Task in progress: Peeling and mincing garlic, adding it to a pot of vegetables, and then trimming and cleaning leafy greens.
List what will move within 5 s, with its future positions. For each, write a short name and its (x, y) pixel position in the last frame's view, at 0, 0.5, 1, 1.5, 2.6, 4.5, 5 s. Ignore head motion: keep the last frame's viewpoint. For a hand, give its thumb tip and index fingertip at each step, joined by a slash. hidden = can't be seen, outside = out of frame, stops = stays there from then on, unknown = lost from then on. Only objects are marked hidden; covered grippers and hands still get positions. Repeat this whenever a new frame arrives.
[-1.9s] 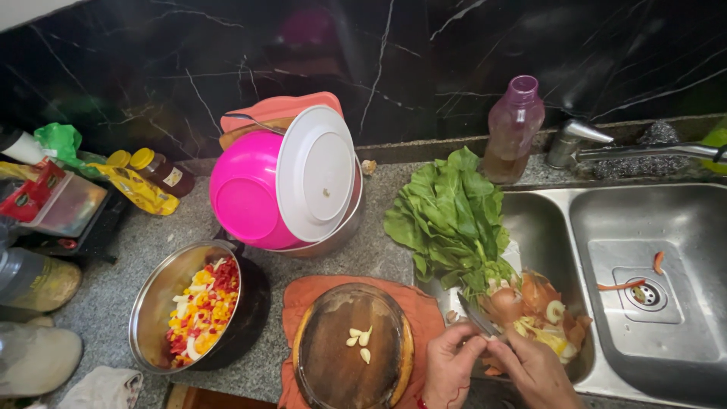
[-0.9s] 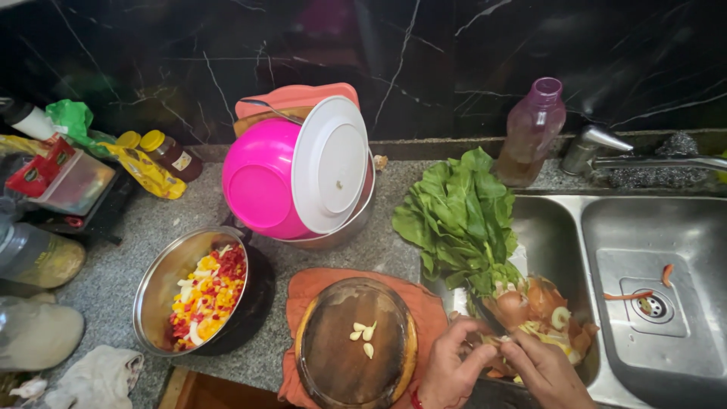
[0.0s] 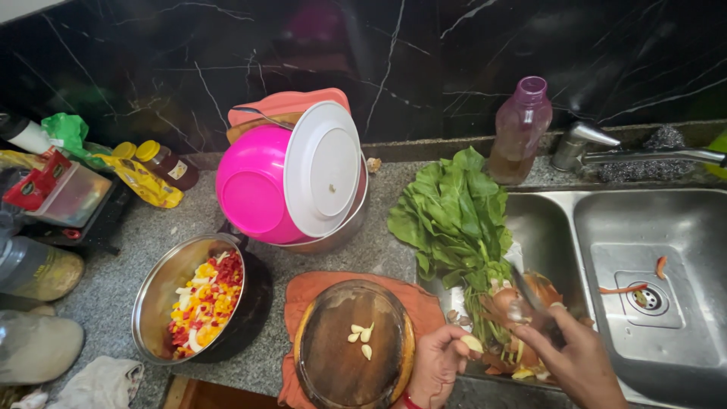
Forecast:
small dark-handled kitchen knife: (533, 302) (517, 309) (499, 311) (694, 306) (692, 229) hidden (508, 276)
large garlic clove: (471, 343) (469, 336) hidden hidden (662, 239) hidden (334, 330)
left hand: (462, 344)/(470, 338) (460, 337)/(471, 328) (415, 340)/(419, 363) (532, 250)/(532, 231) (660, 216)/(667, 218) (603, 321)/(599, 309) (335, 336)/(341, 323)
right hand: (518, 336)/(534, 338) (523, 337)/(524, 326) (501, 343)/(519, 325) (672, 326)/(667, 342) (718, 235)/(705, 220) unknown

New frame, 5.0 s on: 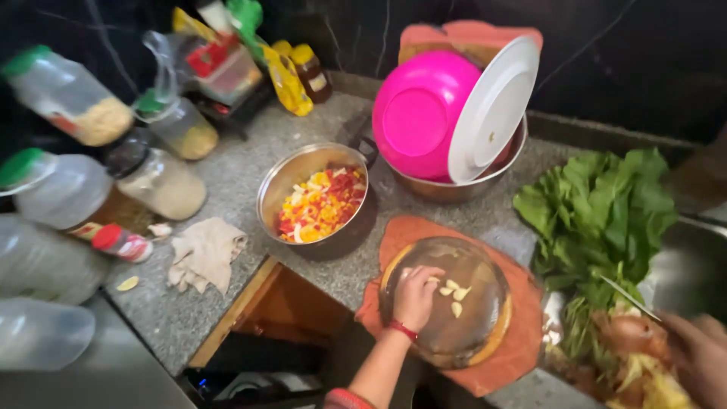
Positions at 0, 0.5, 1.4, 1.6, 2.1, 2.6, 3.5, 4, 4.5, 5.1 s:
small dark-handled kitchen knife: (643, 308) (531, 277) (498, 329) (485, 345) (478, 347) (488, 327) (478, 345) (476, 357) (468, 336) (478, 344)
plump peeled garlic clove: (457, 309) (456, 300) (456, 262) stops
peeled garlic clove: (452, 284) (452, 284) (452, 284) (452, 284) (452, 284) (452, 284) (452, 284) (452, 284) (427, 282) hidden
left hand: (432, 285)/(442, 276) (470, 315)/(470, 300) (450, 302)/(454, 296) (498, 290)/(498, 277) (505, 301)/(512, 276) (457, 266)/(459, 262) (501, 289)/(497, 275) (506, 291)/(505, 275) (423, 288)/(420, 285) (468, 276)/(472, 273)
right hand: (653, 348)/(658, 315) (544, 301)/(542, 283) (519, 353)/(510, 339) (499, 361)/(495, 349) (491, 364)/(483, 351) (506, 353)/(498, 335) (493, 363)/(486, 349) (488, 374)/(482, 349) (498, 368)/(488, 340) (496, 368)/(489, 352)

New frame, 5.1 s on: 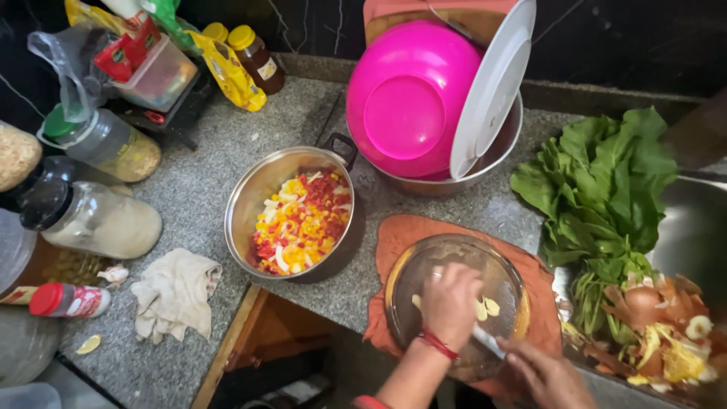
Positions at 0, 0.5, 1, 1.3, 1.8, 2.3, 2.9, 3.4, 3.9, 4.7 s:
small dark-handled kitchen knife: (490, 341) (487, 351) (479, 343) (497, 312) (483, 333) (487, 347) (482, 325) (479, 337) (477, 339) (481, 316)
left hand: (477, 283)/(480, 277) (513, 301)/(502, 268) (430, 309)/(429, 309) (444, 313)/(445, 309) (440, 289)/(442, 290) (514, 295)/(503, 269) (426, 302)/(427, 300) (491, 276)/(486, 264) (507, 291)/(498, 257) (451, 291)/(448, 279)
right hand: (513, 364)/(502, 346) (501, 361)/(494, 345) (520, 365)/(501, 345) (530, 346)/(521, 323) (510, 358)/(501, 341) (502, 363)/(494, 346) (516, 359)/(502, 327) (499, 356)/(490, 340) (493, 351)/(486, 337) (500, 354)/(494, 326)

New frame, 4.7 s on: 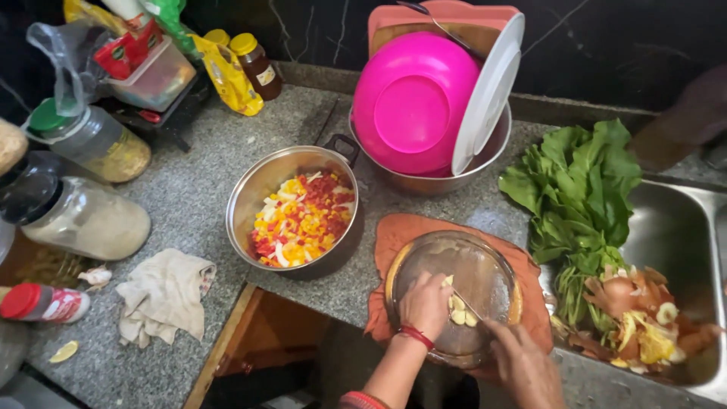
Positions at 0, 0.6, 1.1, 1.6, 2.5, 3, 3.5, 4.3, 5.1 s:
small dark-handled kitchen knife: (477, 315) (509, 314) (495, 316) (484, 314) (478, 317) (472, 305) (473, 318) (467, 316) (467, 312)
left hand: (449, 290)/(444, 280) (471, 327)/(462, 291) (449, 322)/(440, 305) (460, 320)/(466, 291) (466, 302)/(464, 301) (464, 304)/(464, 302) (461, 300)/(461, 297) stops
right hand: (496, 351)/(489, 324) (522, 343)/(523, 326) (503, 346)/(508, 326) (498, 347)/(504, 330) (483, 367)/(491, 320) (492, 346)/(484, 311) (494, 359)/(487, 321) (486, 369)/(479, 330) (480, 359)/(474, 321)

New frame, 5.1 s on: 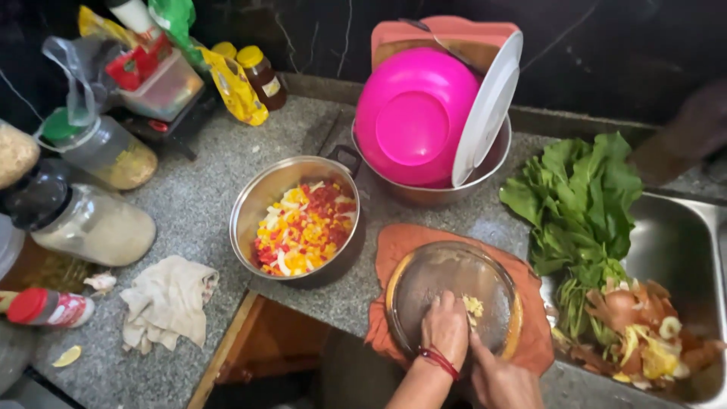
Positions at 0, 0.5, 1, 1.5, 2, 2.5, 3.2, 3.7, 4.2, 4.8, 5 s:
left hand: (461, 313)/(460, 311) (460, 315)/(459, 313) (454, 314)/(452, 317) (455, 318)/(454, 317) (455, 328)/(456, 322) (458, 327)/(456, 320) (452, 317)/(455, 315) (458, 332)/(442, 312) (455, 326)/(454, 315) (455, 324)/(452, 322) (452, 320)/(450, 323)
right hand: (483, 373)/(476, 335) (480, 371)/(475, 337) (503, 362)/(493, 325) (486, 360)/(478, 327) (482, 367)/(474, 331) (478, 366)/(470, 332) (472, 364)/(466, 330) (500, 362)/(489, 328) (502, 374)/(483, 338) (483, 364)/(473, 329) (488, 375)/(475, 335)

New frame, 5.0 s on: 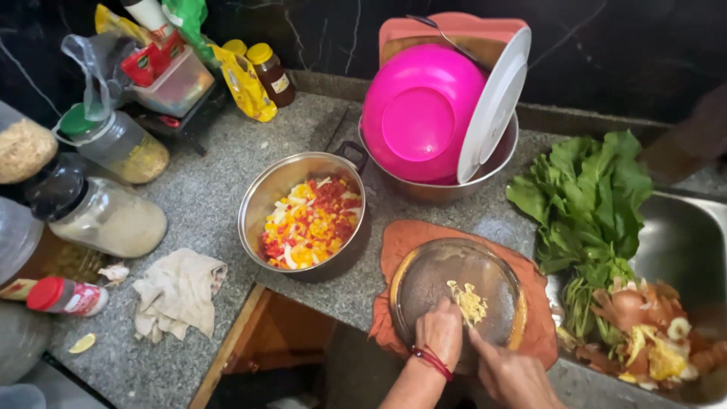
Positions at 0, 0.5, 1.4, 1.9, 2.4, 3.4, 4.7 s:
small dark-handled kitchen knife: (465, 318) (459, 319) (461, 319) (459, 322) (488, 307) (457, 324) (468, 316)
left hand: (455, 315)/(453, 318) (455, 319)/(454, 314) (456, 323)/(453, 322) (453, 320)/(449, 317) (441, 299)/(441, 298) (444, 310)/(445, 311) (450, 303)/(454, 306)
right hand: (490, 370)/(478, 331) (487, 370)/(474, 336) (480, 359)/(472, 329) (479, 371)/(467, 332) (505, 354)/(497, 320) (478, 367)/(468, 337) (483, 359)/(477, 323)

